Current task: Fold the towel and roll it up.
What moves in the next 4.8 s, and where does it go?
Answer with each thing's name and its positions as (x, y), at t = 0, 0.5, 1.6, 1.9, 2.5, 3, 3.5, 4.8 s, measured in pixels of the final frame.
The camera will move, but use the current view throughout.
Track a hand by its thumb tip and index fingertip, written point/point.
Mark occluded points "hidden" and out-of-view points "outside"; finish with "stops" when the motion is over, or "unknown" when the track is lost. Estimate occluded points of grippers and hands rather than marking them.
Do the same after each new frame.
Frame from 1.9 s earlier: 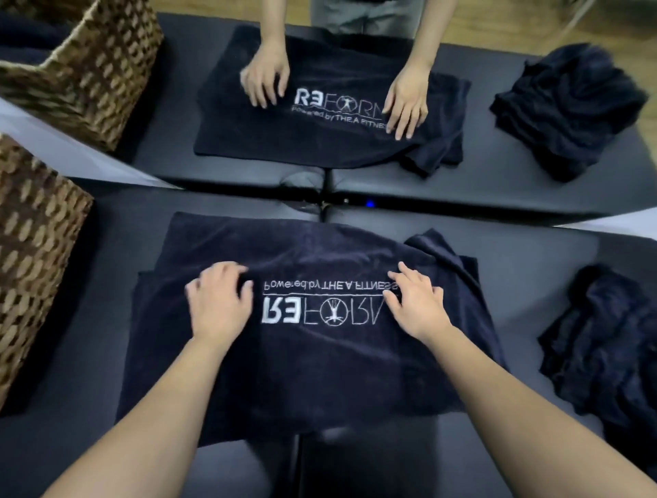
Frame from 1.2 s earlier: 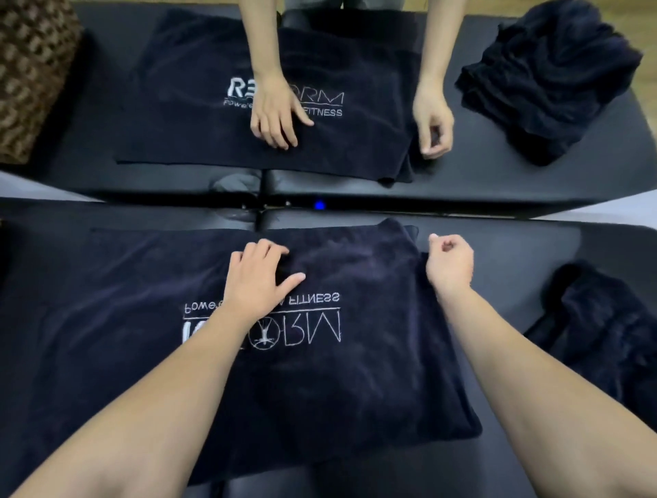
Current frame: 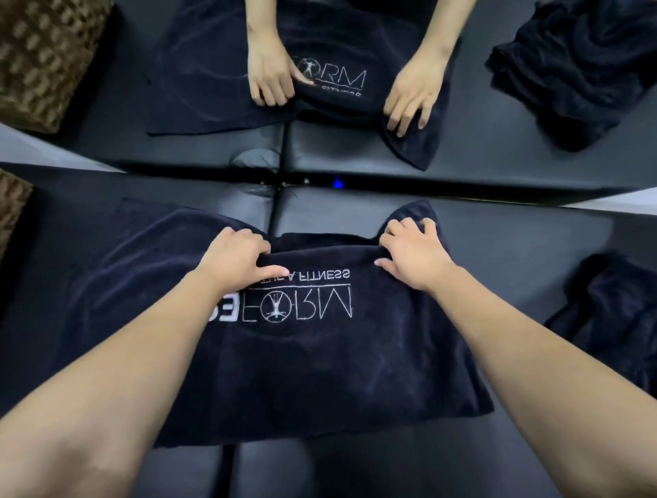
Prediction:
navy towel with white logo: (275, 334) (302, 335) (313, 332) (313, 330) (303, 329) (304, 340) (324, 431) (353, 457)
left hand: (289, 272)/(261, 263) (225, 277)/(201, 266) (199, 238)/(176, 237) (210, 240)/(178, 243) (314, 274)/(305, 249) (369, 392)/(351, 348) outside/(350, 465) outside
right hand: (376, 258)/(385, 244) (416, 252)/(434, 253) (450, 270)/(479, 276) (456, 264)/(484, 269) (456, 277)/(477, 280) (454, 318)/(470, 316) (464, 437)/(493, 433) (490, 457)/(466, 404)

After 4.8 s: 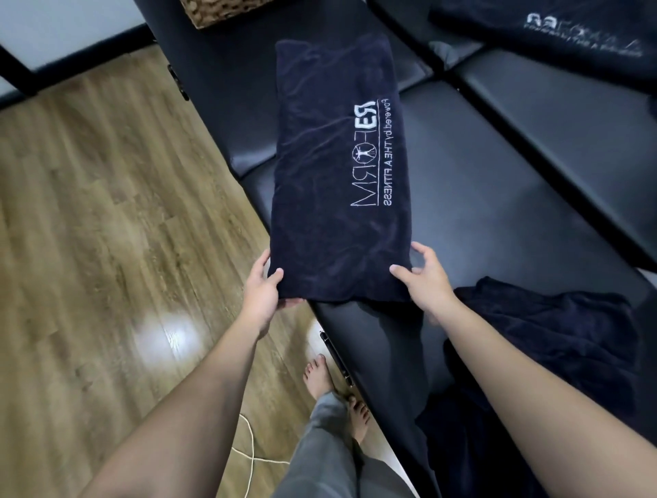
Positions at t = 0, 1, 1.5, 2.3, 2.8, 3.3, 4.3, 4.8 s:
navy towel with white logo: (339, 169) (340, 155) (339, 150) (339, 158) (340, 153) (340, 146) (339, 139) (339, 139)
left hand: (279, 269)/(275, 250) (340, 245)/(327, 209) (329, 234)/(306, 232) (337, 239)/(326, 223) (341, 222)/(322, 213) (324, 207)/(307, 203) (336, 222)/(320, 194) (333, 173)/(316, 191)
right hand: (393, 266)/(409, 244) (384, 253)/(386, 229) (381, 244)/(387, 227) (375, 219)/(382, 216) (353, 234)/(378, 222) (356, 198)/(373, 210) (352, 185)/(374, 200) (370, 195)/(383, 192)

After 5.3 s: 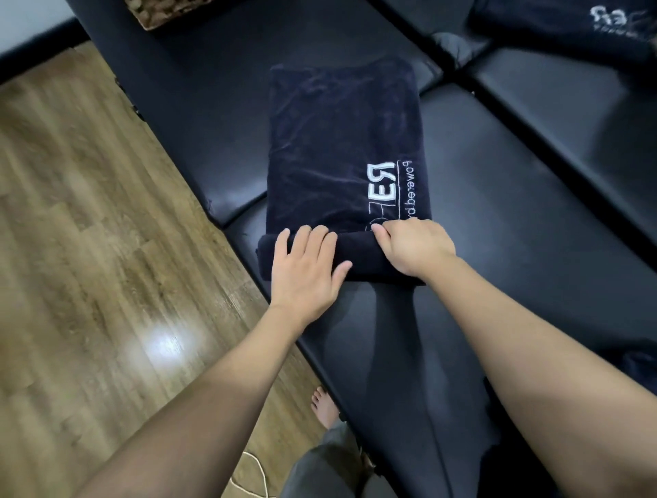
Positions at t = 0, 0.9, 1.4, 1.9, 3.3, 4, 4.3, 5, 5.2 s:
navy towel with white logo: (347, 187) (350, 184) (353, 189) (355, 186) (354, 198) (357, 209) (355, 206) (364, 206) (364, 206)
left hand: (340, 262)/(320, 243) (339, 227)/(321, 245) (346, 228)/(321, 239) (348, 212)/(329, 233) (352, 250)/(333, 238) (364, 221)/(342, 243) (359, 244)/(335, 250) (369, 212)/(348, 234) (360, 230)/(343, 240)
right hand: (376, 221)/(386, 236) (372, 225)/(391, 239) (376, 221)/(393, 233) (389, 212)/(406, 231) (380, 213)/(394, 238) (386, 235)/(402, 244) (381, 215)/(398, 241) (389, 225)/(403, 241) (387, 213)/(400, 235)

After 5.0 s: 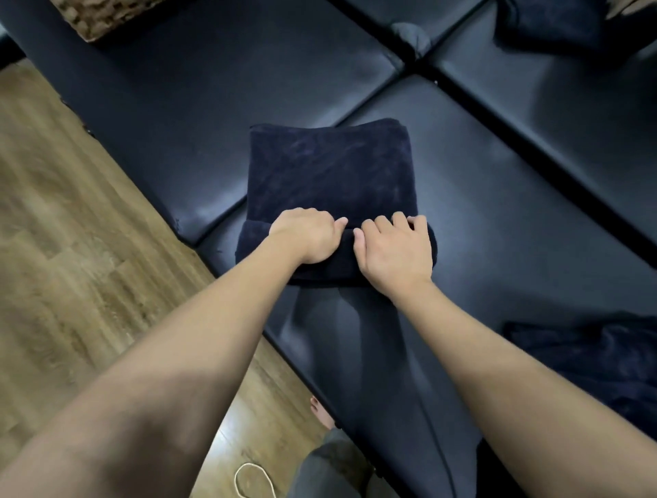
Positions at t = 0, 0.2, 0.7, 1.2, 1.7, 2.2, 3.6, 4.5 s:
navy towel with white logo: (337, 211) (336, 211) (339, 221) (344, 229) (347, 227) (341, 223) (356, 253) (359, 237)
left hand: (342, 216)/(323, 239) (335, 236)/(319, 247) (351, 232)/(329, 248) (341, 246)/(325, 255) (350, 218)/(332, 234) (336, 238)/(318, 226) (347, 254)/(326, 254) (348, 229)/(331, 227)
right hand: (363, 227)/(379, 241) (360, 216)/(375, 236) (363, 236)/(378, 243) (363, 228)/(381, 249) (366, 241)/(384, 233) (367, 204)/(381, 223) (373, 219)/(387, 243) (386, 203)/(395, 228)

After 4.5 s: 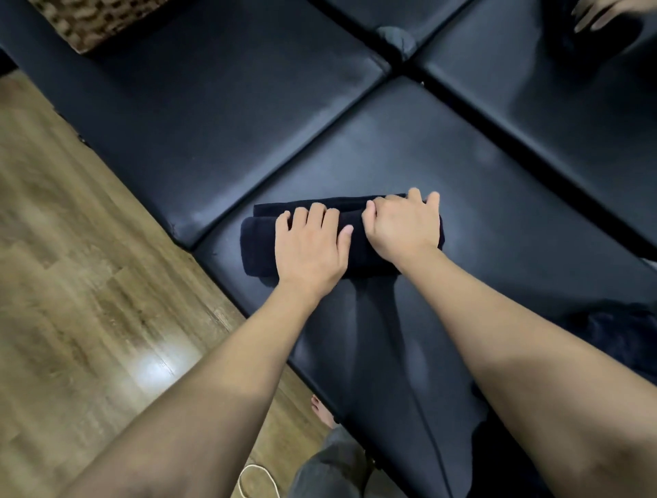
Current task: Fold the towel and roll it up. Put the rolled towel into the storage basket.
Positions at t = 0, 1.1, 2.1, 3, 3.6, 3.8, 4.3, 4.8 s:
navy towel with white logo: (351, 236) (337, 251) (337, 304) (189, 256) hidden hidden outside outside
left hand: (340, 228)/(324, 227) (316, 227)/(301, 208) (335, 265)/(334, 269) unknown
right hand: (376, 202)/(386, 226) (345, 221)/(372, 249) (352, 269)/(362, 284) unknown

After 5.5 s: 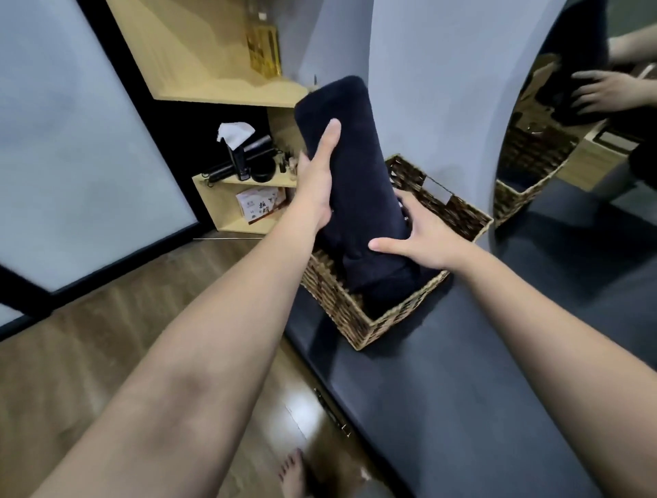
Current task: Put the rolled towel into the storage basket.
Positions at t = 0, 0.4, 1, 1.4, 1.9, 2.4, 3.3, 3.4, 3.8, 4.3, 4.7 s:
navy towel with white logo: (359, 200) (350, 238) (342, 277) (338, 278) (337, 277) (340, 279) (339, 276) (338, 278) (340, 284) stops
left hand: (347, 124)/(333, 142) (336, 188)/(317, 209) (319, 230)/(291, 244) (342, 244)/(335, 237) (317, 267)/(332, 252) (317, 262)/(331, 249) (319, 255)/(328, 246) (317, 258)/(326, 249) (322, 262)/(329, 254) (348, 239)/(350, 233) (428, 181)/(431, 164)
right hand: (369, 244)/(382, 193) (356, 273)/(366, 246) (343, 291)/(351, 271) (342, 292)/(346, 277) (346, 296)/(359, 280) (352, 302)/(365, 284) (353, 299)/(372, 290) (354, 304)/(370, 294) (361, 307)/(374, 301) (371, 264)/(382, 265) (442, 190)/(459, 181)

